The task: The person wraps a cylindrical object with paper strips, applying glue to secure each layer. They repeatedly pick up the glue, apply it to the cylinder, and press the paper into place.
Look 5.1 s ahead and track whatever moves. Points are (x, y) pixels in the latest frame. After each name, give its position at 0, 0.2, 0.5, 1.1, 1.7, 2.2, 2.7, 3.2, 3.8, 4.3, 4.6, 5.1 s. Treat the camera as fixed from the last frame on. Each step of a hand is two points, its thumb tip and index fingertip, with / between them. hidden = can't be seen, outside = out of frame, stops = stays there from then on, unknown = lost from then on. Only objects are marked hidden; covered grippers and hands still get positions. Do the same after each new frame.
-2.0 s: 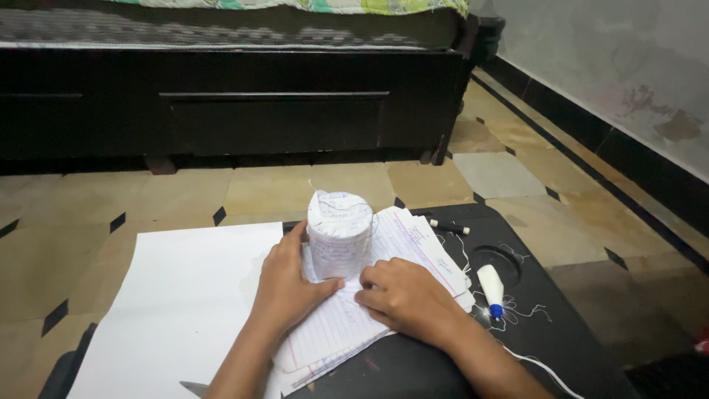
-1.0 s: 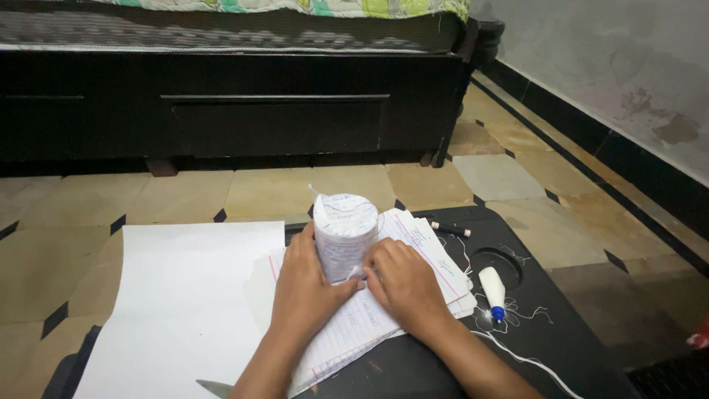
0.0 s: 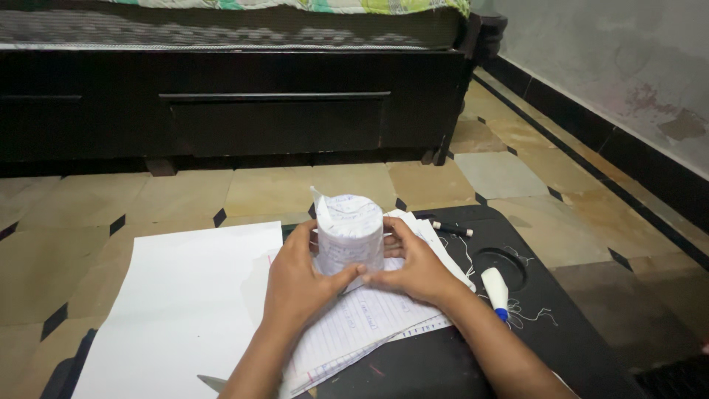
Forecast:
paper-wrapped cylinder: (350, 236) (352, 237) (354, 241) (353, 245) (369, 223) (369, 225) (369, 227) (368, 228) (356, 241) stops
white glue bottle with blue cap: (495, 293) (495, 293) (495, 293) (495, 293) (495, 293) (495, 293) (495, 293) (495, 293) (495, 293) (483, 289) (466, 242) (392, 281)
left hand: (361, 271)/(316, 227) (363, 274)/(318, 224) (359, 303)/(324, 217) (309, 286)/(316, 217) (334, 281)/(342, 268) (338, 270)/(336, 267) (343, 268)/(332, 274) (328, 290)/(313, 271) (335, 296)/(324, 241) (348, 291)/(309, 220) (329, 287)/(310, 290) (355, 308)/(329, 313)
right hand: (363, 278)/(373, 221) (360, 284)/(377, 214) (360, 277)/(365, 225) (360, 278)/(368, 223) (371, 256)/(386, 215) (371, 255)/(384, 216) (369, 258)/(386, 214) (368, 263)/(387, 212) (369, 277)/(382, 212) (468, 279)/(487, 271) (470, 227)/(465, 241) (381, 296)/(383, 281)

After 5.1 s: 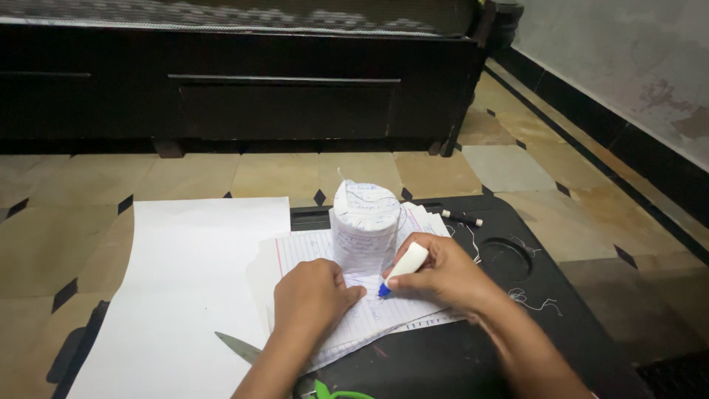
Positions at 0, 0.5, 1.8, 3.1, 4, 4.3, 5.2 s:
white glue bottle with blue cap: (405, 267) (397, 273) (390, 271) (498, 256) stops
left hand: (364, 293)/(338, 298) (362, 285)/(336, 299) (364, 293)/(338, 298) (349, 282)/(323, 265) stops
right hand: (391, 282)/(393, 267) (382, 290)/(382, 277) (374, 280)/(382, 274) (409, 294)/(367, 289) (408, 287)/(381, 280) (414, 286)/(371, 281) (427, 287)/(389, 274)

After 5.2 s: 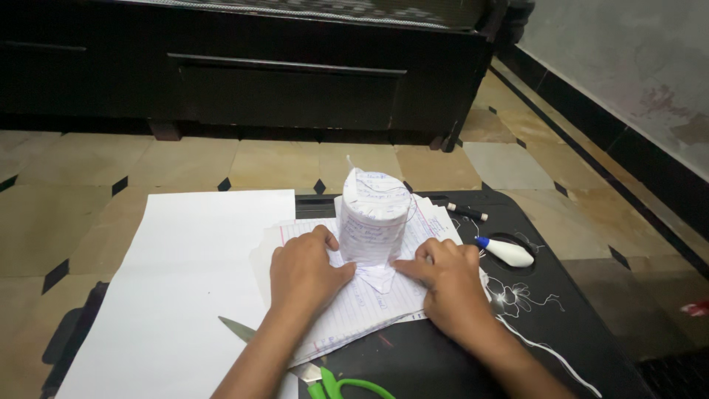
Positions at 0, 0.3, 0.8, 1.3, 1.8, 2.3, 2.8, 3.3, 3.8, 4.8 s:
left hand: (352, 269)/(331, 251) (352, 270)/(331, 251) (354, 271)/(332, 252) (359, 272)/(333, 249) (358, 272)/(333, 252) (357, 267)/(333, 252) (349, 267)/(331, 260) (367, 283)/(361, 280) stops
right hand: (431, 280)/(394, 267) (433, 285)/(397, 269) (429, 287)/(395, 277) (428, 283)/(394, 265) (424, 288)/(392, 278) (417, 292)/(380, 287) (417, 280)/(382, 269) (400, 295)/(397, 268) (417, 294)/(388, 286) (414, 299)/(390, 291)

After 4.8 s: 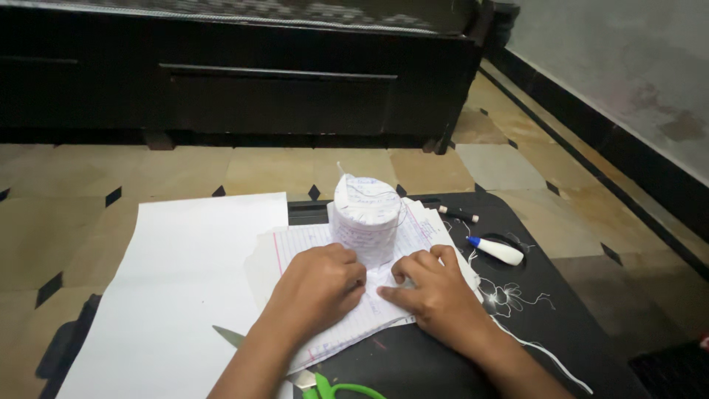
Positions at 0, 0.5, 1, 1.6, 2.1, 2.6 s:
left hand: (360, 292)/(355, 285) (361, 290)/(355, 287) (367, 285)/(361, 273) (377, 285)/(382, 199) (377, 265)/(375, 213) (381, 263)/(382, 222)
right hand: (407, 301)/(383, 294) (389, 295)/(385, 272) (394, 275)/(400, 254) (390, 268)/(396, 250) (390, 263)/(420, 230) (384, 273)/(429, 158)

